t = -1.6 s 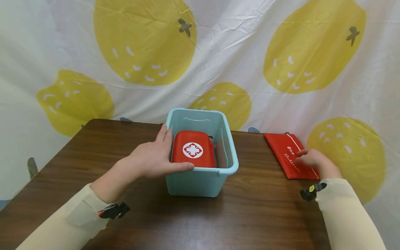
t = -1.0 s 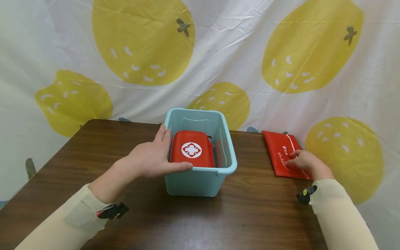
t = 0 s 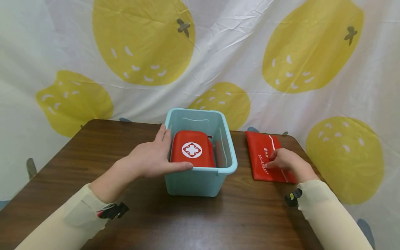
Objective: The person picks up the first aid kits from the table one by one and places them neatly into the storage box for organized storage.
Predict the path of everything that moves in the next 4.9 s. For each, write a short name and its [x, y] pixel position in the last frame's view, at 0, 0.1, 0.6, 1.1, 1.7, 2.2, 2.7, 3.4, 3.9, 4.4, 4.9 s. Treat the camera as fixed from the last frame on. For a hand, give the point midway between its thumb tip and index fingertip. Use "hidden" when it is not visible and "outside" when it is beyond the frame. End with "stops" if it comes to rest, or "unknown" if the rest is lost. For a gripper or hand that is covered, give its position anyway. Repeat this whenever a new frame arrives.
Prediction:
flat red first aid pouch with white stripe: [267, 156] [266, 157] [262, 160] [257, 163] [254, 170] [254, 171] [254, 171] [254, 170] [253, 165] [254, 161] [260, 154]
right hand: [268, 162] [266, 163] [260, 167] [256, 170] [253, 172] [259, 148] [258, 147] [255, 147] [257, 142] [258, 137] [263, 130]

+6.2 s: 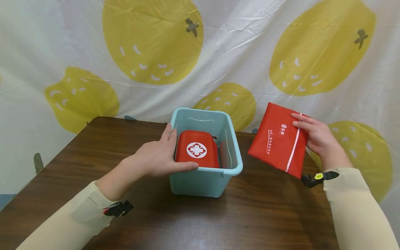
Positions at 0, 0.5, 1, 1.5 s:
flat red first aid pouch with white stripe: [281, 139] [280, 131] [268, 129] [251, 128]
right hand: [287, 117] [288, 111] [276, 108] [260, 102]

